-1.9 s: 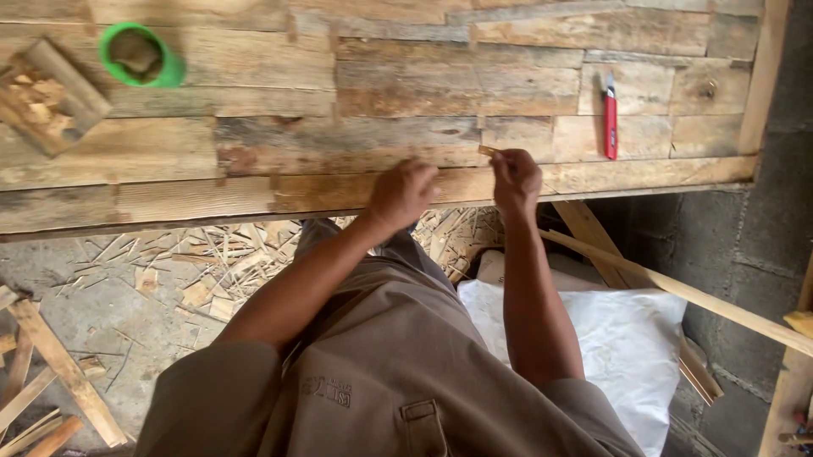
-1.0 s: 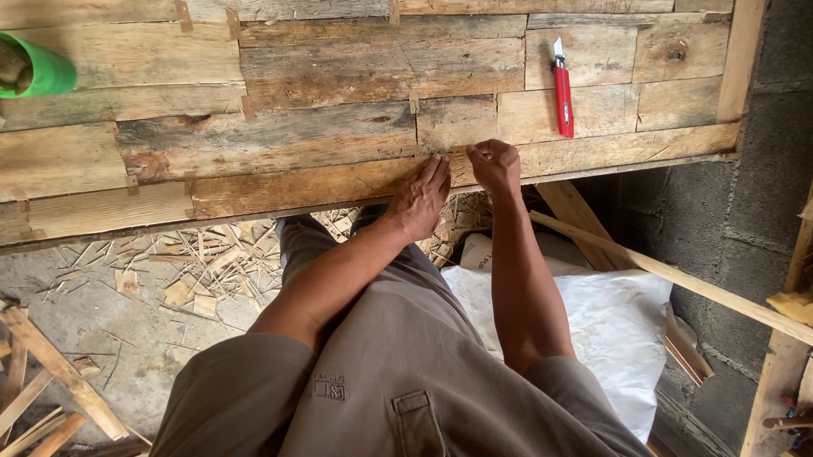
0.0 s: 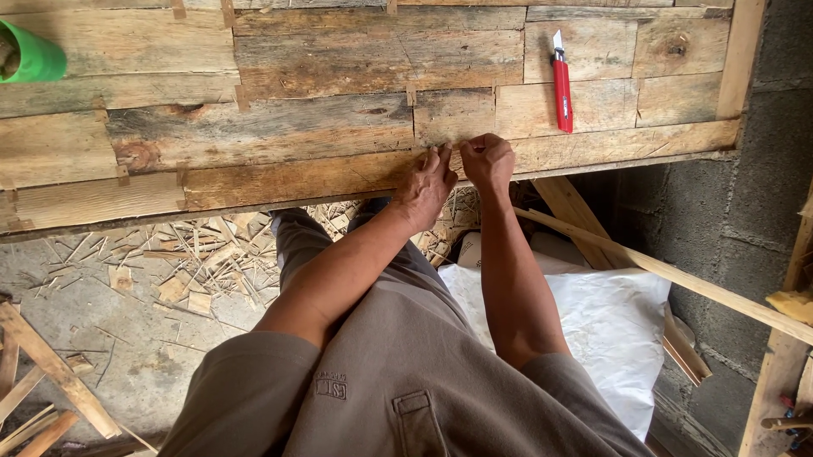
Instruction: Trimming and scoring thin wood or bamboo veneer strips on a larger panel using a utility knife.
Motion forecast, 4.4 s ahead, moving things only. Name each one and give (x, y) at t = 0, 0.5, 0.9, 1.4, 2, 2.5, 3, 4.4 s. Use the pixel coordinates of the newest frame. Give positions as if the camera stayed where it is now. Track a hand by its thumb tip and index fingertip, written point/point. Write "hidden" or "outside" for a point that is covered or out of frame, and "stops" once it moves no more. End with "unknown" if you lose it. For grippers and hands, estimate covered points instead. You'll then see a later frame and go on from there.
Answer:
right hand: (466, 146)/(471, 147) (457, 140)/(479, 147) (457, 145)/(481, 144) (454, 145)/(478, 147) (468, 144)/(480, 145) (455, 146)/(485, 141) (457, 140)/(481, 144) (444, 143)/(488, 133)

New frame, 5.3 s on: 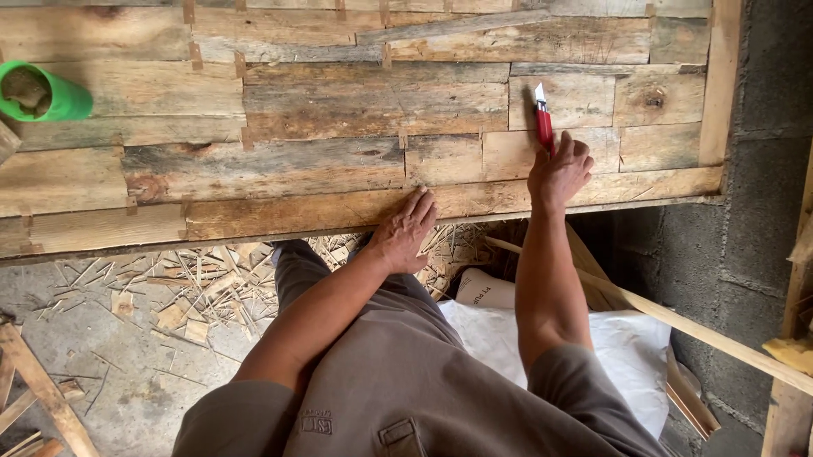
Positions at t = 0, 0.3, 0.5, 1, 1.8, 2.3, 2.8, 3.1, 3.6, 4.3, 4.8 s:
red utility knife: (544, 123) (551, 116) (557, 132) (563, 196) (551, 213) (485, 189) (408, 164) (386, 152) (335, 110) (279, 43) (273, 20)
long gray veneer strip: (453, 27) (453, 27) (453, 27) (453, 27) (424, 14) (127, 39) (72, 29) stops
left hand: (423, 256)/(434, 201) (425, 256)/(434, 200) (439, 246)/(432, 209) (402, 108)/(404, 108) (356, 61)/(362, 60) (161, 113)/(156, 110) (293, 99)/(249, 43) (312, 178)/(328, 119) (302, 152)/(298, 87) (309, 182)/(277, 129) (310, 228)/(310, 166)
right hand: (540, 147)/(562, 136) (546, 141)/(557, 138) (547, 154)/(556, 153) (549, 218)/(547, 213) (542, 234)/(537, 230) (479, 209)/(472, 205) (421, 185)/(413, 177) (400, 175)/(393, 166) (347, 137)/(354, 126) (283, 60)/(291, 55) (272, 37)/(279, 34)

